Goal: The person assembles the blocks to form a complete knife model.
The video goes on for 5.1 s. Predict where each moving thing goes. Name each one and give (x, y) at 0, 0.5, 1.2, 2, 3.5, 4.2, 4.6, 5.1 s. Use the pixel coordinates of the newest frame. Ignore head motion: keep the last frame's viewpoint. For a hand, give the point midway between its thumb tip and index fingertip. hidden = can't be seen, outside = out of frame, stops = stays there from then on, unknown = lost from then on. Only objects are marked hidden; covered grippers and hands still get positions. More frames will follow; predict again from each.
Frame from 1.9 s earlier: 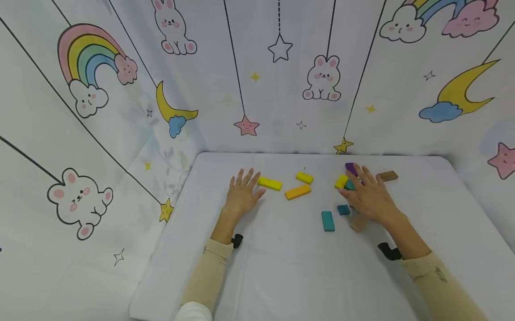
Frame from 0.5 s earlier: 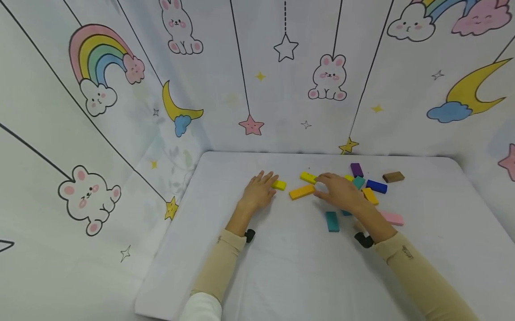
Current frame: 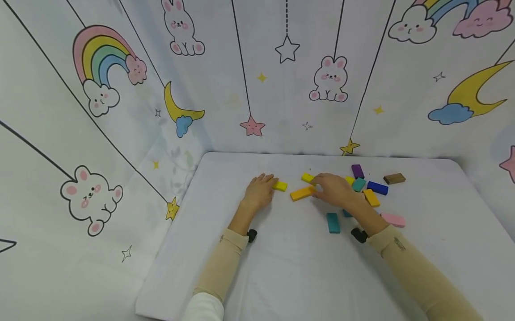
left hand: (277, 185) (277, 186) (276, 183) (278, 184) (278, 184) (284, 186) (293, 190) (299, 195)
right hand: (313, 191) (307, 193) (308, 191) (305, 190) (304, 189) (313, 184) (316, 180) (315, 179)

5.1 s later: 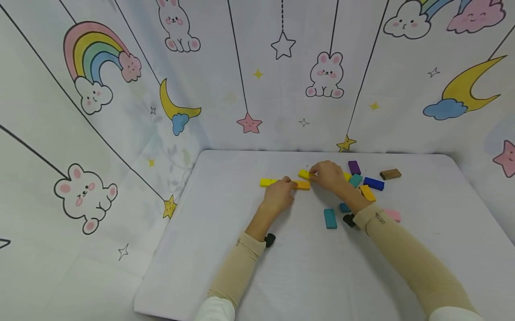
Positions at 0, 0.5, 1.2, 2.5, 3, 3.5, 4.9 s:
short yellow block: (307, 175) (307, 175) (317, 178) (318, 184) stops
right hand: (312, 176) (313, 177) (324, 178) (326, 185) (324, 186) (324, 186) (349, 181)

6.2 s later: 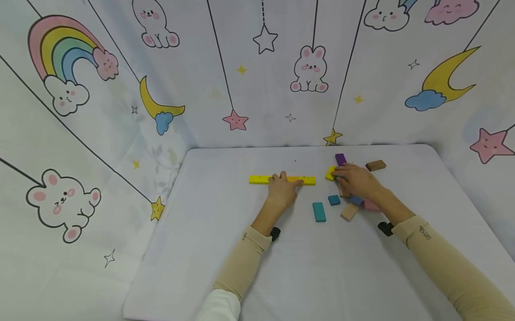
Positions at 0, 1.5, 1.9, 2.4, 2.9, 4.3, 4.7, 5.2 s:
short yellow block: (331, 173) (325, 178) stops
right hand: (339, 177) (327, 185) (324, 187) (323, 188) (322, 188) (341, 177) (343, 179) (343, 183)

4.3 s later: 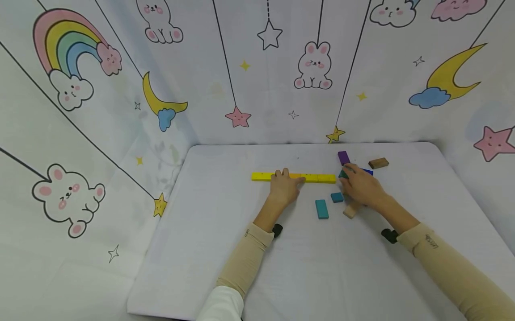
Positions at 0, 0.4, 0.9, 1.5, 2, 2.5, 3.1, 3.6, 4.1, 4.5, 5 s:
right hand: (344, 175) (346, 177) (346, 181) (344, 186) (343, 188) (339, 187) (335, 188) stops

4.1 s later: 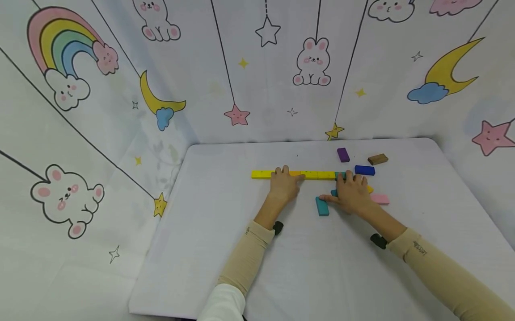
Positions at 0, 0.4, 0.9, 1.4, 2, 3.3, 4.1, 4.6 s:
light natural wood block: hidden hidden hidden hidden (343, 185) (336, 186) (323, 183) (317, 183)
left hand: (304, 181) (304, 181) (304, 181) (304, 181) (303, 181) (296, 179) (289, 181) (289, 182)
right hand: (333, 187) (334, 186) (334, 189) (336, 189) (346, 188) (338, 191) (323, 191) (316, 190)

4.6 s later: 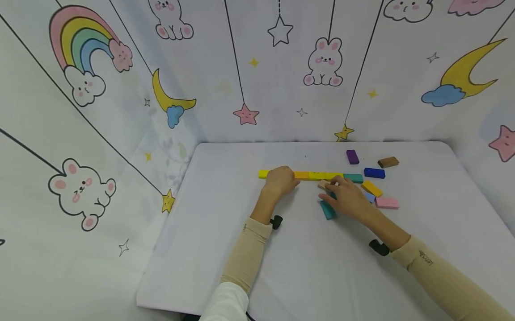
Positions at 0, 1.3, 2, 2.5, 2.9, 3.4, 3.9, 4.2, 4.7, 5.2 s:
light natural wood block: (326, 185) (315, 186) (309, 186) (307, 185) stops
right hand: (324, 191) (313, 192) (306, 192) (303, 191) (301, 190) (301, 189) (306, 185) (315, 183) (324, 194) (330, 210)

